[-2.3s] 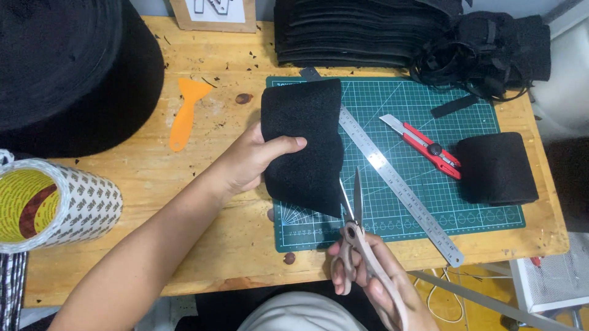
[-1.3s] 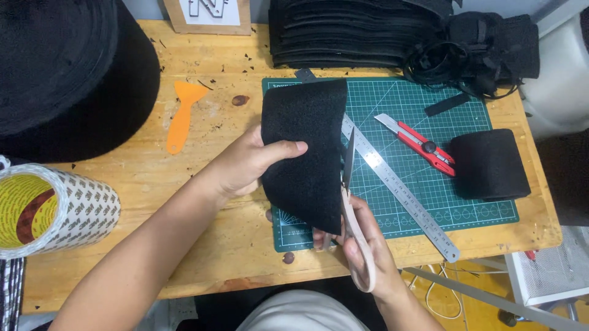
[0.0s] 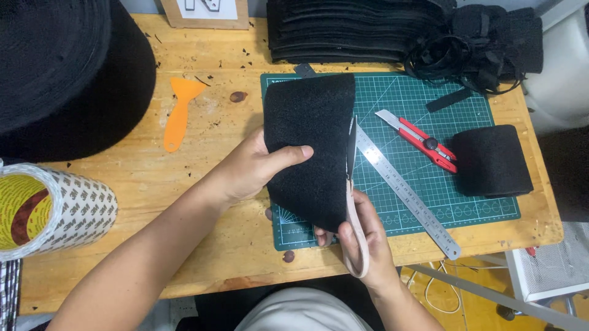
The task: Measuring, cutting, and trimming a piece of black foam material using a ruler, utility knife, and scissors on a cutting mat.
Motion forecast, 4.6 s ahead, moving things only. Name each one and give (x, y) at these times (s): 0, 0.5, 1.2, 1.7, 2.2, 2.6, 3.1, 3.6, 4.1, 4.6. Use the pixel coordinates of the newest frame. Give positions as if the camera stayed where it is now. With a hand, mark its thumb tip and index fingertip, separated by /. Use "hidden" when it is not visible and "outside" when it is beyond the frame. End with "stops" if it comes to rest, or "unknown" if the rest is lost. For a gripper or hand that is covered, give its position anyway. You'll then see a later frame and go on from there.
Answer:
wide black foam strip: (310, 150) (306, 140) (303, 138) (302, 143) (302, 147) (309, 150) stops
scissors with beige handles: (351, 191) (350, 195) (348, 201) (348, 204) (348, 199) (355, 196) (354, 189) (354, 187) (353, 185) (353, 182)
left hand: (309, 150)/(315, 135) (303, 146)/(310, 123) (289, 131)/(304, 132) (282, 121)/(307, 124) (288, 125)/(296, 129) (296, 131)/(310, 127) (296, 133)/(312, 130) (296, 134)/(312, 128) (296, 134)/(311, 131) (297, 131)/(313, 133)
right hand: (342, 229)/(335, 193) (348, 235)/(337, 192) (350, 245)/(337, 205) (347, 250)/(335, 203) (347, 244)/(337, 210) (352, 238)/(340, 195) (348, 230)/(339, 187) (351, 227)/(340, 187) (350, 224)/(340, 185) (352, 222)/(339, 185)

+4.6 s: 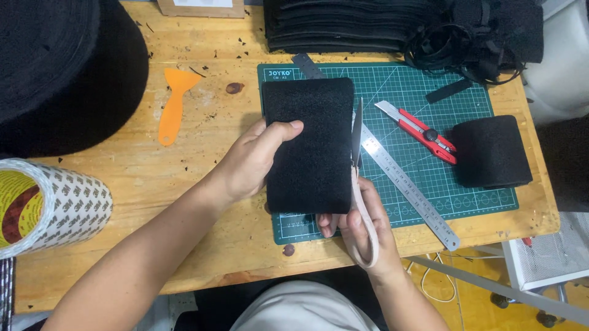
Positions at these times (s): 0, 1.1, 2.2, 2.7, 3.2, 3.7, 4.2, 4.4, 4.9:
wide black foam strip: (309, 145) (310, 146) (311, 143) (312, 146) (313, 147) (316, 151) (296, 131) (289, 126) (288, 126)
scissors with beige handles: (354, 175) (353, 173) (353, 171) (354, 171) (355, 170) (358, 168) (399, 151) (396, 141) (381, 106)
red utility knife: (421, 132) (421, 132) (421, 132) (421, 132) (421, 132) (421, 132) (421, 132) (421, 132) (407, 108)
left hand: (297, 123)/(314, 125) (298, 134)/(319, 125) (315, 147)/(319, 136) (317, 151)/(322, 137) (318, 152)/(321, 138) (318, 154)/(322, 138) (308, 128)/(305, 116) (291, 116)/(300, 107) (290, 116)/(293, 116)
right hand: (354, 216)/(340, 178) (352, 209)/(338, 177) (354, 206)/(339, 179) (357, 204)/(341, 174) (359, 205)/(341, 174) (362, 205)/(344, 175) (386, 182)/(390, 155) (387, 167)/(401, 133) (386, 128)/(390, 99)

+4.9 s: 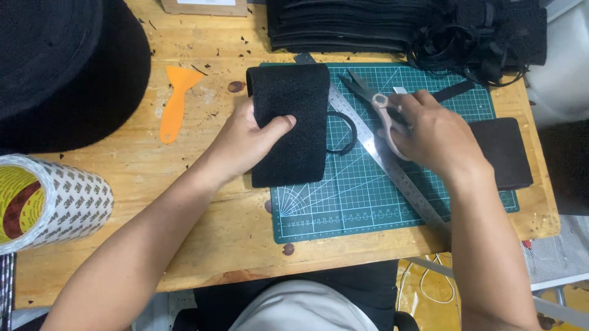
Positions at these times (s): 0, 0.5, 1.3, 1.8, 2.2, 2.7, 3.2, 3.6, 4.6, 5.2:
wide black foam strip: (290, 125) (289, 121) (290, 122) (299, 124) (286, 119) (287, 157) (310, 170) (303, 164) (298, 156) (301, 154)
scissors with beige handles: (383, 107) (386, 95) stops
red utility knife: (410, 109) (424, 141) (429, 127) stops
thin curled black foam offcut: (352, 132) (352, 132) (473, 54) hidden hidden hidden hidden hidden hidden hidden
left hand: (292, 115)/(295, 115) (285, 104)/(294, 98) (287, 106)/(297, 97) (291, 105)/(304, 104) (268, 75)/(271, 64) (291, 106)/(291, 91) (298, 110)/(299, 89) (291, 105)/(292, 94) (288, 109)/(286, 102) (298, 125)/(286, 104)
right hand: (388, 129)/(392, 99) (392, 119)/(391, 87) (484, 40)/(485, 40) (423, 70)/(403, 82) (310, 156)/(306, 143) (331, 135)/(345, 108) (338, 130)/(348, 106) (290, 198)/(294, 171) (282, 217)/(287, 168) (283, 213)/(290, 166)

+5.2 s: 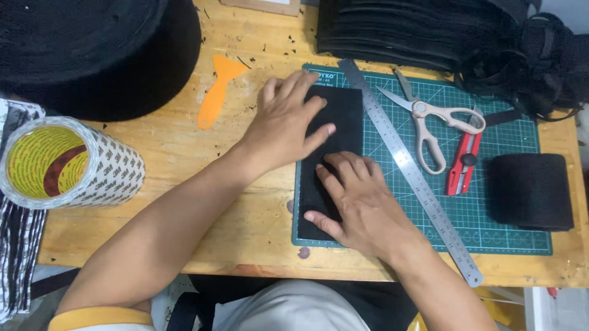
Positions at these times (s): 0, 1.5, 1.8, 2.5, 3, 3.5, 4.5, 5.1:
wide black foam strip: (331, 158) (339, 169) (336, 166) (334, 162) (336, 155) (333, 156) (315, 155) (314, 157)
scissors with beige handles: (425, 113) (425, 113) (425, 113) (425, 113) (420, 110) (419, 113) (425, 118) (387, 99)
left hand: (332, 129)/(323, 106) (359, 109)/(347, 92) (352, 96)/(356, 65) (346, 100)/(345, 94) (353, 89)/(339, 93) (347, 83)/(345, 80) (343, 85)/(339, 80) (343, 95)/(340, 83)
right hand: (305, 215)/(318, 168) (379, 107)/(383, 100) (387, 103)/(390, 98) (413, 121)/(429, 101) (427, 134)/(423, 100) (421, 147)/(424, 104) (407, 137)/(402, 107) (401, 152)/(385, 104)

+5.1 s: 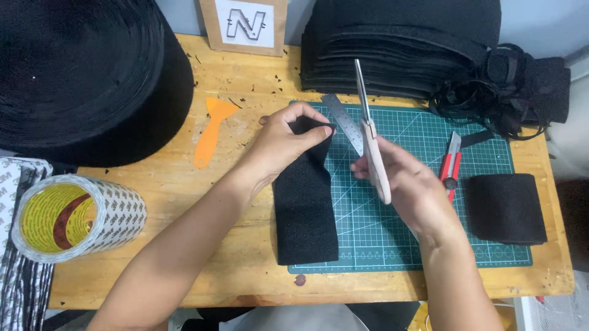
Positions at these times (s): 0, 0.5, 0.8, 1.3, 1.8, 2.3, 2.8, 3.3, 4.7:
wide black foam strip: (305, 191) (309, 193) (310, 188) (313, 189) (316, 189) (316, 190) (316, 192) (315, 192) (323, 203)
scissors with beige handles: (369, 133) (367, 153) (362, 154) (361, 154) (363, 153) (363, 153) (363, 153) (362, 155) (375, 149)
left hand: (328, 135)/(325, 123) (335, 133)/(331, 123) (335, 130)/(327, 108) (340, 133)/(330, 108) (337, 137)/(331, 110) (341, 136)/(333, 110) (341, 138)/(329, 113) (341, 139)/(327, 114) (340, 150)/(340, 122)
right hand: (382, 187)/(366, 141) (371, 190)/(360, 165) (362, 193)/(357, 160) (347, 193)/(365, 147) (347, 192)/(367, 146) (348, 188)/(365, 147) (348, 188)/(362, 151) (349, 186)/(359, 152) (352, 181)/(372, 142)

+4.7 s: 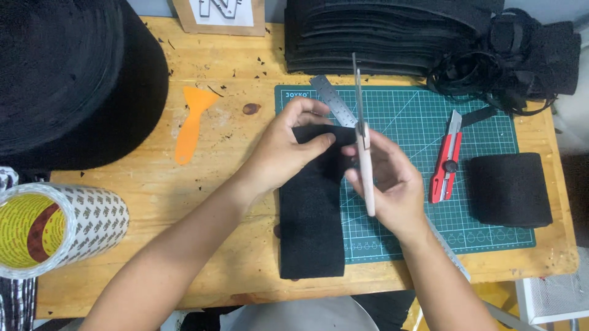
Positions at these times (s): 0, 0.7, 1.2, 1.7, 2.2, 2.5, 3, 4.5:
wide black foam strip: (313, 198) (284, 175) (277, 179) (279, 185) (280, 182) (279, 180) (278, 176) (273, 178)
scissors with beige handles: (363, 140) (386, 126) (346, 146) (371, 137) (360, 151) (356, 151) (356, 150) (350, 150)
left hand: (329, 139)/(327, 108) (316, 119)/(323, 109) (334, 132)/(336, 122) (324, 124)/(331, 120) (334, 131)/(337, 126) (336, 133)/(341, 126) (329, 135)/(338, 124) (335, 135)/(340, 126)
right hand: (343, 172)/(362, 129) (360, 160)/(382, 124) (331, 180)/(352, 139) (359, 176)/(368, 136) (353, 189)/(363, 139) (352, 188)/(365, 136) (351, 185)/(363, 135) (342, 185)/(353, 141)

